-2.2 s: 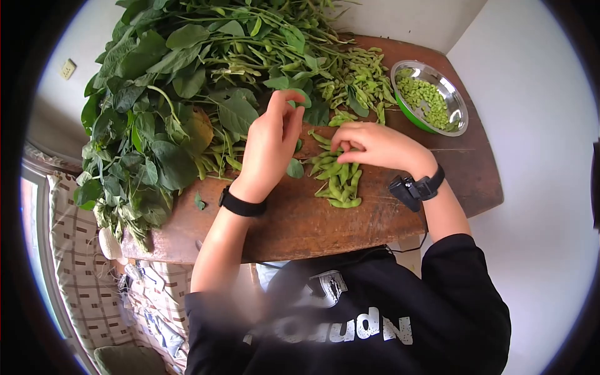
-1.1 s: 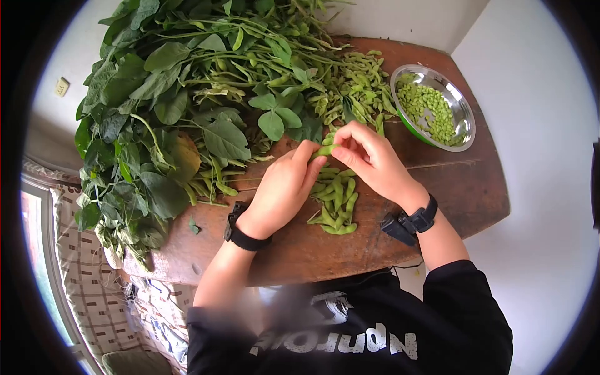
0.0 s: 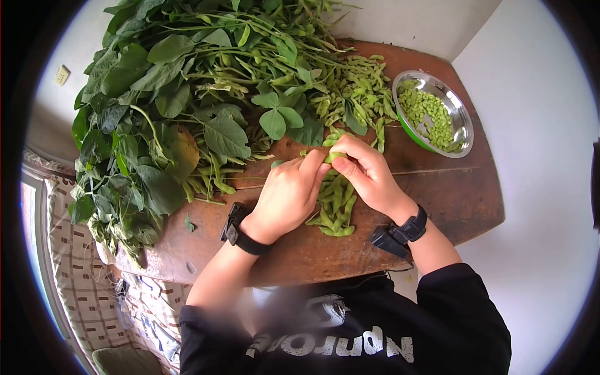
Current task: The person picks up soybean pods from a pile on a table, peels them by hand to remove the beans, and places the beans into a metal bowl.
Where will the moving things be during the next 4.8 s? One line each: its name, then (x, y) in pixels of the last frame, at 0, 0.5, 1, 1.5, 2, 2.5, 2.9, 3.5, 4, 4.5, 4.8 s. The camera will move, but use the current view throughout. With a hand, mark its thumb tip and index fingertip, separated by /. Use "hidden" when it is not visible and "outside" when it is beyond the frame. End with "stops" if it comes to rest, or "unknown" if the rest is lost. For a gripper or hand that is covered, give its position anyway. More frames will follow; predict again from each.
left hand: (325, 169)/(317, 168) (318, 157)/(317, 166) (326, 160)/(324, 160) (323, 159)/(326, 164) (328, 166)/(326, 165) (327, 166)/(324, 165) (323, 166)/(322, 162) (317, 165)/(316, 156) (319, 171)/(317, 168) (322, 172)/(319, 171) (324, 173)/(321, 170)
right hand: (332, 162)/(333, 161) (330, 169)/(331, 158) (333, 158)/(331, 160) (334, 153)/(336, 170) (338, 155)/(335, 173) (337, 154)/(337, 173) (330, 158)/(336, 160) (331, 157)/(342, 153) (326, 169)/(334, 162) stops

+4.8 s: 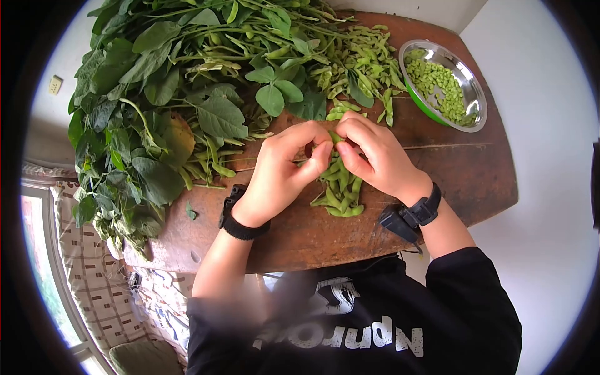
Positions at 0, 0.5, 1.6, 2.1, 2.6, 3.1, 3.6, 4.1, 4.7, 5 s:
left hand: (327, 150)/(323, 147) (327, 150)/(323, 150) (324, 135)/(325, 141) (322, 138)/(330, 154) (327, 141)/(330, 155) (327, 139)/(327, 151) (340, 152)/(325, 153) (333, 152)/(330, 153) (331, 145)/(328, 140) (327, 140)/(323, 137)
right hand: (337, 149)/(340, 138) (342, 145)/(340, 139) (337, 140)/(338, 136) (339, 149)/(337, 143) (349, 143)/(346, 140) (334, 151)/(344, 143) (343, 150)/(348, 147) (350, 140)/(354, 137) (356, 112)/(354, 110) (336, 136)/(337, 126)

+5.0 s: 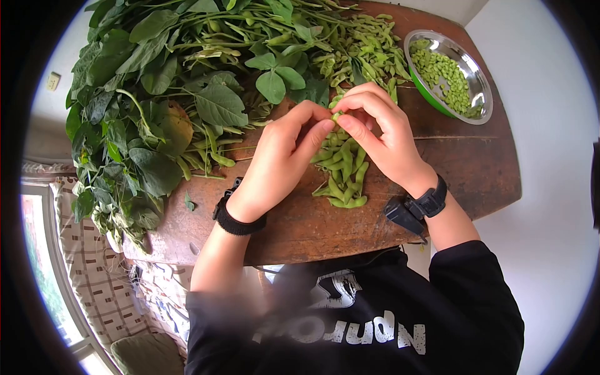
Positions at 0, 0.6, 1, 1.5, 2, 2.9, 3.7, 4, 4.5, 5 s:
green soybean pod: (337, 117) (332, 116) (329, 116) (353, 104) (347, 109) (341, 113) (345, 113) (344, 116) (339, 112) (344, 102)
left hand: (330, 128)/(326, 125) (327, 125)/(328, 130) (320, 119)/(324, 128) (311, 120)/(321, 127) (334, 132)/(328, 120) (331, 124)/(328, 126) (332, 122)/(326, 129) (330, 119)/(336, 132) (334, 127)/(337, 126) (327, 121)/(336, 132)
right hand: (340, 124)/(340, 113) (342, 122)/(346, 119) (340, 127)/(342, 121) (352, 105)/(355, 100) (370, 94)/(356, 94) (351, 111)/(340, 107) (354, 104)/(343, 105) (345, 114)/(351, 106) (351, 110)/(345, 108) (371, 92)/(358, 90)

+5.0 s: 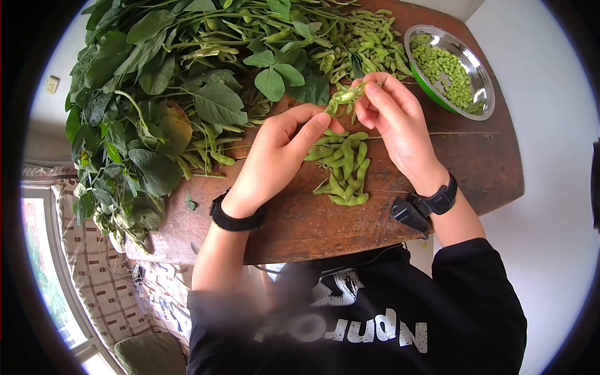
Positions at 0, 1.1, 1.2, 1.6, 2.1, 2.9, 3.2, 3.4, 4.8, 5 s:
green soybean pod: (344, 98) (328, 128) (330, 121) (359, 96) (347, 115) (339, 118) (359, 96) hidden hidden hidden
left hand: (327, 118)/(336, 129) (319, 124)/(328, 123) (318, 125)/(327, 124) (302, 110)/(312, 133) (328, 118)/(335, 120) (335, 132)/(324, 121) (324, 126)/(323, 123) (318, 116)/(327, 129) (289, 98)/(327, 95) (305, 104)/(330, 106)
right hand: (371, 88)/(358, 86) (331, 144)/(324, 121) (336, 133)/(333, 113) (353, 100)/(349, 94) (341, 121)/(341, 107) (338, 121)/(334, 122) (358, 99)/(353, 92) (384, 90)/(384, 60) (447, 84)/(421, 80) (363, 159)/(348, 152)

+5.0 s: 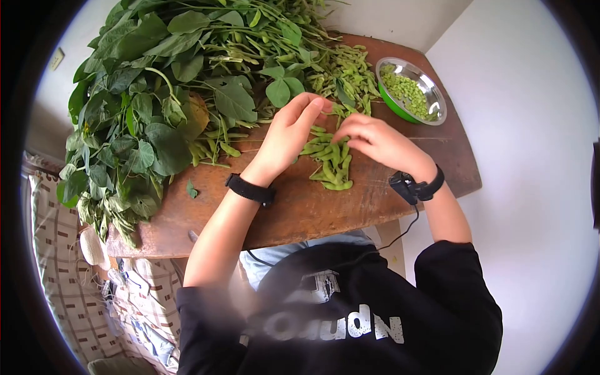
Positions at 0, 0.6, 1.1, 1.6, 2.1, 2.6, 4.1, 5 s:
green soybean pod: hidden (341, 119) (334, 103) (337, 114) (338, 110) (343, 107) (335, 112) (339, 118)
soybean pod half: hidden hidden hidden hidden hidden (312, 90) (321, 116) (321, 124)
left hand: (318, 100)/(331, 105) (336, 114)/(329, 116) (323, 109)/(322, 120) (332, 128)/(326, 123) (337, 117)/(328, 120) (311, 88)/(316, 109) (335, 122)/(331, 119) (333, 129)/(331, 125)
right hand: (351, 146)/(340, 142) (349, 114)/(344, 112) (346, 101)/(338, 99) (345, 107)/(343, 109) (345, 107)/(339, 110) (351, 106)/(343, 104) (343, 113)/(345, 106) (343, 122)/(340, 112)

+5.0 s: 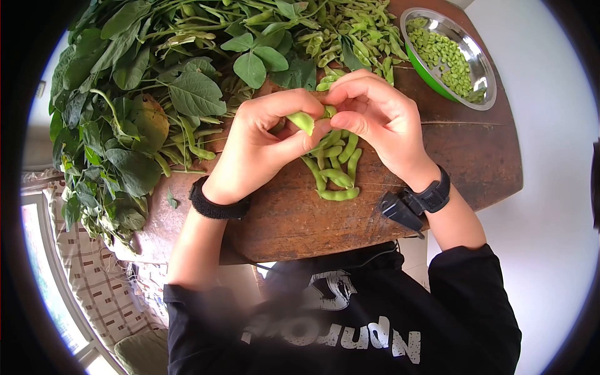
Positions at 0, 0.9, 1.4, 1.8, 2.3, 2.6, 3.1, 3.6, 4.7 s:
green soybean pod: (329, 111) (332, 98) (331, 93) (331, 101) (327, 100) (327, 101) (325, 99) hidden hidden
soybean pod half: (302, 121) (306, 116) (302, 109) (298, 105) (295, 107) (295, 106) (294, 105) hidden (326, 100)
left hand: (321, 129)/(319, 122) (317, 122)/(323, 112) (311, 108)/(312, 95) (323, 113)/(319, 105) (320, 114)/(317, 108) (321, 114)/(317, 105) (318, 111)/(312, 104) (309, 93)/(308, 101) (312, 99)/(321, 89)
right hand: (335, 120)/(329, 101) (343, 98)/(340, 94) (352, 84)/(346, 86) (336, 99)/(338, 100) (333, 105)/(341, 96) (329, 113)/(332, 102) (338, 98)/(323, 100) (373, 50)/(360, 45) (335, 102)/(338, 94)

